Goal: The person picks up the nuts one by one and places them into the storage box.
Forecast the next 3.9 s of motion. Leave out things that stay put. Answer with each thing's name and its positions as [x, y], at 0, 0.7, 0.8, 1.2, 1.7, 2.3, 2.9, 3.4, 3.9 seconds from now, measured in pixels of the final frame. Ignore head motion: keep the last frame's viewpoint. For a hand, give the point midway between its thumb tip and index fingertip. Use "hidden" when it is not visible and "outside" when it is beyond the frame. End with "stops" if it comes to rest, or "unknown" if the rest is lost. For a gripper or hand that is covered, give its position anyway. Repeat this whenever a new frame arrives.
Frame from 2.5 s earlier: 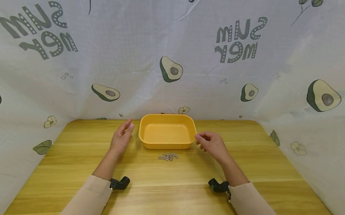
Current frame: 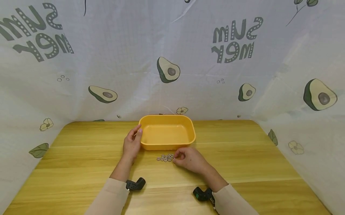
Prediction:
small silver hex nut: [174, 158] [174, 159] [173, 159] [173, 158] [175, 155] [175, 143] [168, 133] [162, 129] [162, 130]
right hand: [179, 162] [179, 163] [179, 163] [179, 161] [181, 158] [182, 146] [174, 135] [167, 130] [167, 129]

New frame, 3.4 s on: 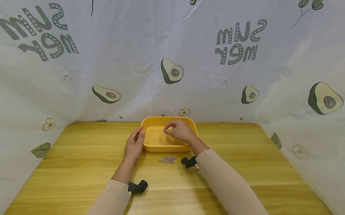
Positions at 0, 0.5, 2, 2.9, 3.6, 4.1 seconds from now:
right hand: [170, 132] [169, 131] [169, 125] [180, 144] [180, 163] [180, 164]

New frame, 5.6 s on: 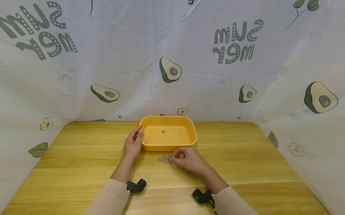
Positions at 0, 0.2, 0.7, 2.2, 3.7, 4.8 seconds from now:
small silver hex nut: [173, 157] [173, 156] [177, 144] [168, 129] stops
right hand: [179, 161] [179, 159] [182, 147] [174, 130] [174, 126] [174, 148]

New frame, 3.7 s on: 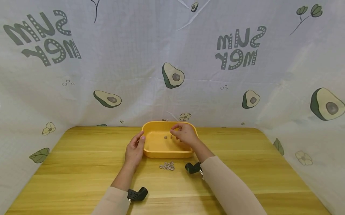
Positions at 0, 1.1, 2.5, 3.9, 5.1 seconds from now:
large silver hex nut: [172, 168] [172, 168] [172, 167] [173, 157] [171, 130]
right hand: [177, 132] [176, 154] [178, 170] [179, 161] [177, 131]

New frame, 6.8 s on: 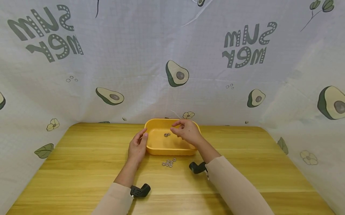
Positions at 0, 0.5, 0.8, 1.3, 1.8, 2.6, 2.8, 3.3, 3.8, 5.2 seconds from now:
small silver hex nut: [174, 159] [174, 159] [174, 159] [174, 159] [174, 159] [177, 165] [176, 165] [176, 161] [180, 146] [173, 133]
right hand: [177, 129] [175, 137] [176, 144] [177, 159] [178, 166] [182, 169] [182, 169] [182, 165] [186, 150] [179, 133]

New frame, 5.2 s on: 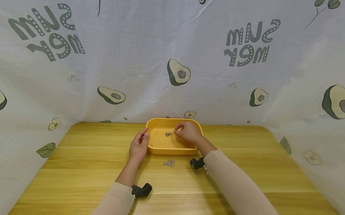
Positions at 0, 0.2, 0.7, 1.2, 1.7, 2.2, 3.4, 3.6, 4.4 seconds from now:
right hand: [181, 132] [180, 133] [181, 131] [182, 131] [180, 137] [179, 153] [179, 170] stops

